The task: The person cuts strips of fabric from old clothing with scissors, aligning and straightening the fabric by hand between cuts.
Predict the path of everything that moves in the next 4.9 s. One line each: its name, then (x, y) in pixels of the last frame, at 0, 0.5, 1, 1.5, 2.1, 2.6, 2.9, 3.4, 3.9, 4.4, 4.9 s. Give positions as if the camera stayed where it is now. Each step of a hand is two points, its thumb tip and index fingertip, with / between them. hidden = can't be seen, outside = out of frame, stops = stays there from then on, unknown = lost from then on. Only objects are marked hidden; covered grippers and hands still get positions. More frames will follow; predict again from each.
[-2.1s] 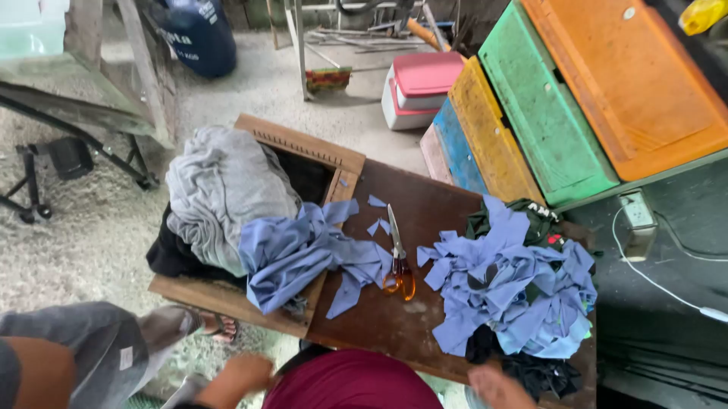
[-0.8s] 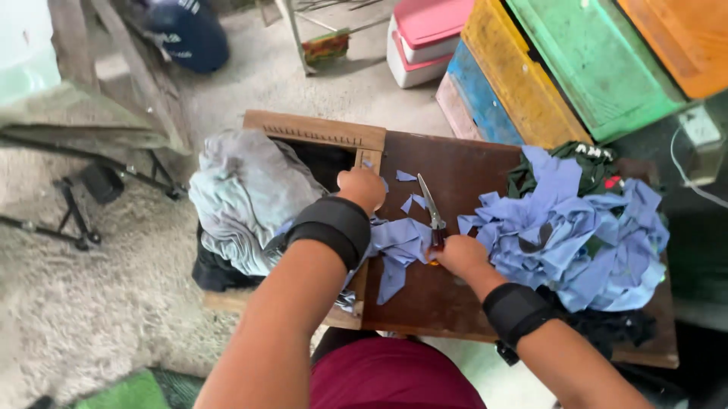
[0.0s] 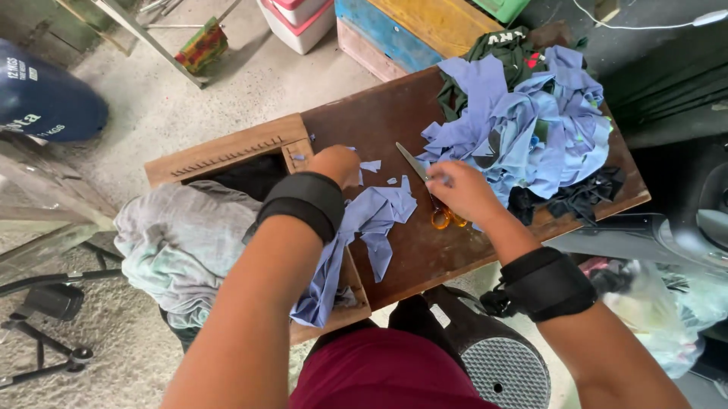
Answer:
blue cloth with long strip: (347, 233) (347, 233) (377, 252) (352, 255) (373, 259) (531, 201) (523, 217) (515, 238) (538, 227) (571, 229) (556, 248)
left hand: (350, 159)/(350, 158) (350, 192)/(348, 192) (383, 193)/(389, 186) (322, 205)/(324, 192) (284, 203)/(282, 190) (483, 201)/(470, 187) (469, 189)/(459, 208) (452, 227)/(456, 208) (469, 199)/(490, 185) (481, 204)/(480, 188) (477, 234)/(466, 225)
right hand: (430, 186)/(432, 175) (404, 192)/(397, 181) (398, 212)/(380, 178) (414, 272)/(404, 266) (545, 125)/(538, 110) (533, 160)/(530, 156) (542, 160)/(543, 160) (512, 167)/(502, 130) (521, 145)/(518, 135) (526, 177)/(516, 162) (515, 165)/(509, 162)

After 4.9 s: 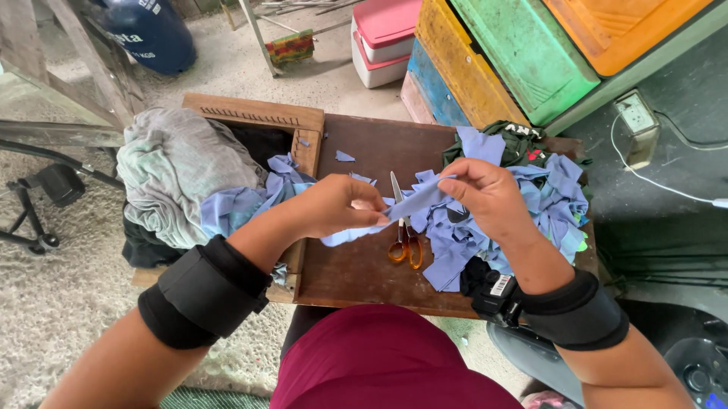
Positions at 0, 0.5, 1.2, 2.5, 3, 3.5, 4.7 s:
blue cloth with long strip: (398, 210) (393, 208) (383, 191) (359, 171) (357, 167) (356, 167) (363, 176)
left hand: (383, 225)/(382, 219) (405, 209)/(400, 201) (374, 201)/(372, 195) (327, 189)/(333, 173) (303, 184)/(315, 171) (311, 165)/(323, 145) (311, 157)/(328, 159)
right hand: (446, 184)/(443, 180) (434, 178)/(433, 182) (437, 161)/(435, 169) (494, 140)/(485, 150) (501, 144)/(491, 151) (490, 154)/(491, 144) (440, 196)/(435, 186)

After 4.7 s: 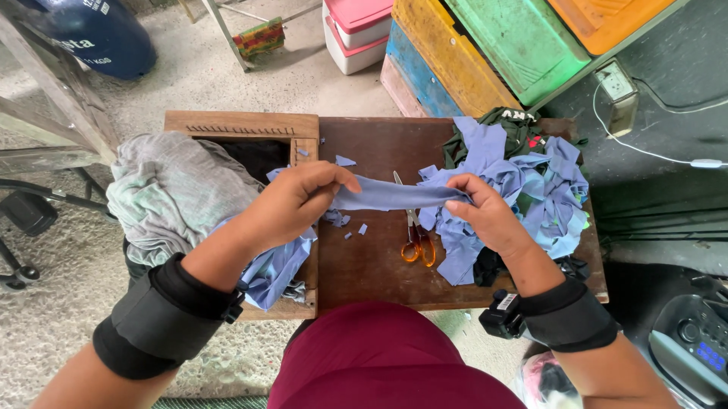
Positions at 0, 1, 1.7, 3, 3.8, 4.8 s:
orange-handled scissors: (412, 223) (412, 223) (412, 223) (412, 223) (415, 226) (438, 216)
blue cloth with long strip: (381, 195) (382, 193) (371, 213) (412, 215) (396, 218) (401, 172)
left hand: (334, 189)/(352, 189) (324, 192)/(344, 182) (328, 227)/(328, 223) (406, 226)/(423, 164) (395, 220)/(413, 188) (398, 180)/(406, 127)
right hand: (453, 202)/(447, 192) (462, 199)/(456, 189) (474, 192)/(474, 182) (430, 190)/(429, 170) (417, 254)/(420, 235) (452, 259)/(441, 216)

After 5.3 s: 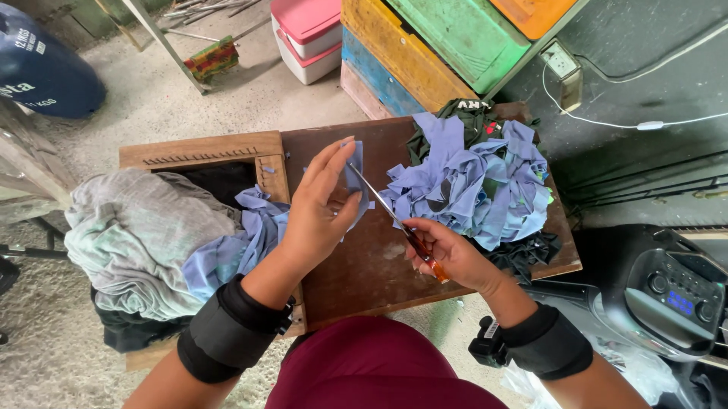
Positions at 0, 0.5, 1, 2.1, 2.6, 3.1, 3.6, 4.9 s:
orange-handled scissors: (400, 225) (403, 225) (403, 225) (402, 223) (403, 218) (404, 217) (406, 218) (398, 210)
blue cloth with long strip: (356, 187) (361, 187) (360, 192) (360, 191) (365, 183) (366, 161) stops
left hand: (357, 198)/(353, 143) (360, 197)/(356, 142) (361, 188)/(339, 134) (363, 174)/(361, 165) stops
right hand: (419, 268)/(405, 224) (416, 264)/(404, 223) (421, 256)/(406, 223) (416, 254)/(405, 218) (416, 258)/(408, 217) (416, 256)/(408, 215) (420, 250)/(412, 215) (409, 252)/(402, 207)

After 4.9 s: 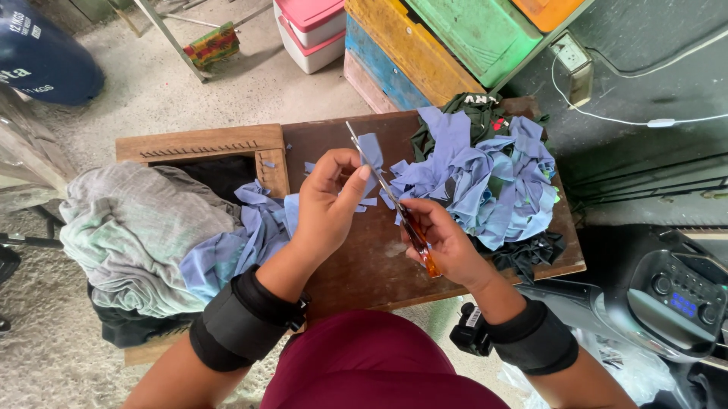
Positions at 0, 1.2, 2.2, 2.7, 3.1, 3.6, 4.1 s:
orange-handled scissors: (399, 208) (411, 212) (410, 210) (410, 213) (414, 226) (405, 222) (374, 226)
blue cloth with long strip: (369, 159) (375, 159) (369, 180) (368, 195) (360, 206) (359, 204) (340, 218)
left hand: (365, 172)/(362, 166) (371, 166)/(369, 164) (371, 166)/(360, 156) (370, 166)/(361, 102) (370, 177)/(375, 138) (371, 190)/(384, 156) (352, 201)/(360, 184)
right hand: (410, 251)/(404, 205) (417, 252)/(411, 208) (422, 247)/(416, 208) (431, 250)/(415, 217) (434, 265)/(417, 227) (429, 265)/(406, 224) (406, 258)/(386, 229)

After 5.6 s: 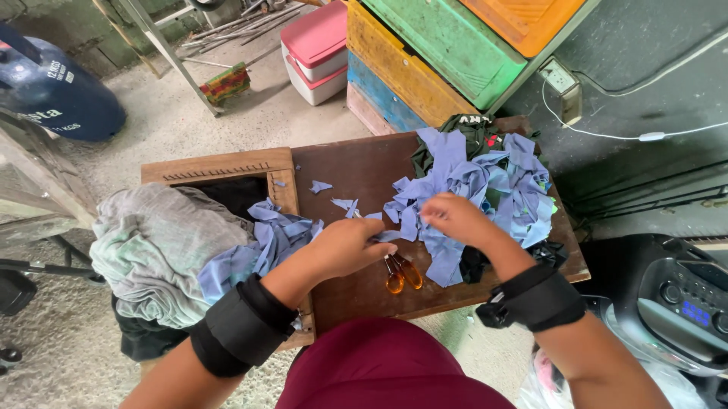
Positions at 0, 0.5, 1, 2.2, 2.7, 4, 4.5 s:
blue cloth with long strip: (284, 239) (287, 248) (266, 246) (267, 226) (273, 271) (247, 235) (250, 239)
blue fabric strip: hidden hidden (400, 208) (449, 174) (372, 160) (381, 202) (396, 212)
left hand: (393, 249)/(378, 240) (430, 303)/(418, 296) (383, 255)/(370, 261) (440, 183)/(433, 172) (331, 153)/(330, 142) (370, 197)/(369, 197) (391, 237)/(379, 192)
right hand: (424, 221)/(423, 215) (377, 246)/(355, 252) (403, 242)/(402, 235) (444, 193)/(435, 166) (451, 172)/(449, 171) (403, 213)/(400, 187) (416, 194)/(414, 198)

